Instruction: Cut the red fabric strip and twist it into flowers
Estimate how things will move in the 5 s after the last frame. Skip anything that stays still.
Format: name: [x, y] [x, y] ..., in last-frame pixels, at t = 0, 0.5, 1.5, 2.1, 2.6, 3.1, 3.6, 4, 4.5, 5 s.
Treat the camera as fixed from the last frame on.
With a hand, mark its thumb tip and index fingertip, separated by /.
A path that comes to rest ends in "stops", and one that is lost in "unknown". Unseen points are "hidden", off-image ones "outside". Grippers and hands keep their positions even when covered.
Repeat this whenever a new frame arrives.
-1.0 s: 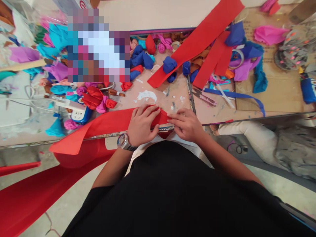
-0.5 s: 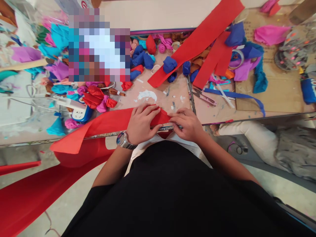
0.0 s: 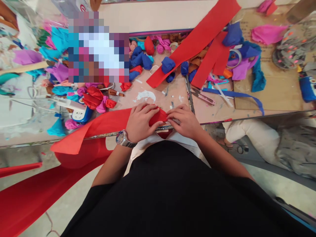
long red fabric strip: [111, 122] [111, 122] [110, 122] [110, 122] [110, 122] [110, 122] [111, 121] [110, 122] [109, 121] [125, 113]
left hand: [162, 122]/[160, 110] [158, 120]/[160, 110] [160, 124]/[161, 112] [152, 109]/[156, 102] [154, 103]/[156, 104] [153, 103]/[156, 103] [155, 103]/[158, 102] [154, 103]/[156, 103] [157, 101]/[160, 96] [158, 84]/[157, 87]
right hand: [169, 120]/[167, 120] [167, 121]/[166, 118] [167, 116]/[165, 115] [168, 119]/[167, 118] [168, 119]/[167, 117] [169, 118]/[167, 115] [169, 117]/[167, 115] [169, 115]/[168, 110] [166, 111]/[167, 111] [163, 91]/[160, 80]

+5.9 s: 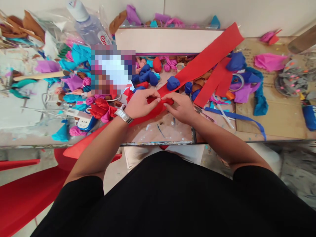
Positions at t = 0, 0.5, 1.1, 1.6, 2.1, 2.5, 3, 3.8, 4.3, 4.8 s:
long red fabric strip: [132, 122] [134, 122] [135, 123] [135, 122] [135, 123] [135, 122] [136, 123] [136, 123] [114, 123] [114, 123]
left hand: [161, 100]/[160, 101] [162, 101]/[160, 101] [162, 101]/[161, 102] [163, 101]/[162, 102] [163, 101]/[161, 103] [163, 101]/[161, 104] [163, 101]/[162, 103] [164, 101]/[162, 103] [166, 118]/[167, 117] [167, 123]/[168, 123]
right hand: [165, 104]/[161, 100] [165, 104]/[162, 100] [164, 104]/[163, 102] [164, 103]/[163, 102] [165, 103]/[163, 101] [165, 103]/[164, 102] [164, 103]/[164, 102] [165, 103]/[164, 102] [156, 93]/[152, 94] unknown

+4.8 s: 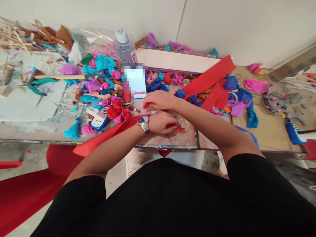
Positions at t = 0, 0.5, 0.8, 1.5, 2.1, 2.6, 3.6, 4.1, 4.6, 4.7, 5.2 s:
left hand: [176, 128]/[176, 128] [172, 109]/[172, 111] [173, 109]/[171, 110] [173, 109]/[172, 110] [173, 109]/[172, 110] [173, 108]/[173, 109] [174, 108]/[172, 109] [173, 108]/[172, 110] [175, 109]/[173, 110] [175, 110]/[173, 110] [170, 104]/[166, 104]

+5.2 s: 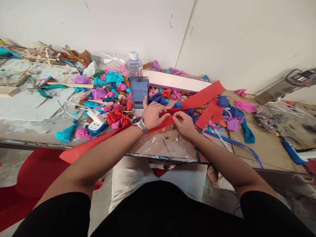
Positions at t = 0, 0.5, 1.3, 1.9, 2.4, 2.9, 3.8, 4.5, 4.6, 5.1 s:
left hand: [169, 114]/[165, 114] [171, 117]/[170, 117] [172, 119]/[171, 120] [170, 117]/[170, 118] [168, 117]/[169, 117] [165, 115]/[168, 114] [166, 119]/[169, 121] stops

